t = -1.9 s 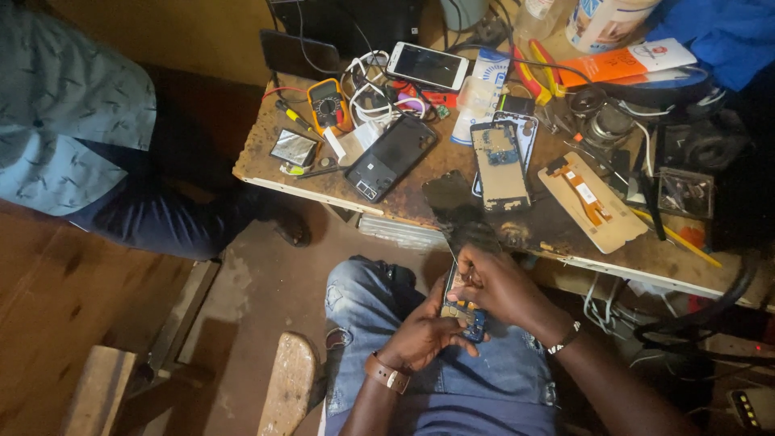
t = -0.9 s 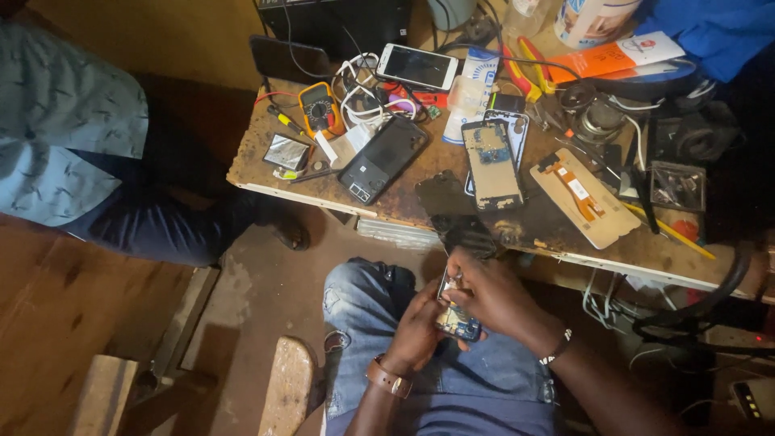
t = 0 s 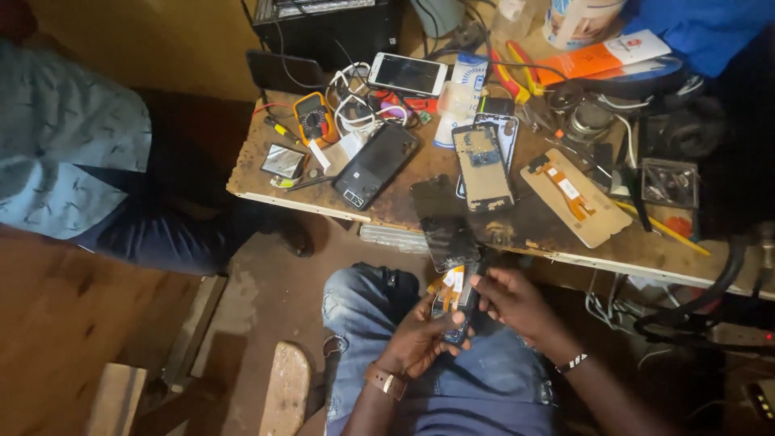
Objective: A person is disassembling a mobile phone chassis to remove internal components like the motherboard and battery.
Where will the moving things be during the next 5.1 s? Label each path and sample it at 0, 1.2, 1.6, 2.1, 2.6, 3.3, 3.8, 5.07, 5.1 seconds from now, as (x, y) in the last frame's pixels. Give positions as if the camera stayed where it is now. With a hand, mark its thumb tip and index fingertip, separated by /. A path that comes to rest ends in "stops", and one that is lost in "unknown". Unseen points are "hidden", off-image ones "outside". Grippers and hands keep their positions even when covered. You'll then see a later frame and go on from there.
right hand: (473, 278)/(474, 292) (477, 308)/(473, 312) (476, 306)/(462, 293) (470, 307)/(462, 269) (467, 307)/(463, 264) stops

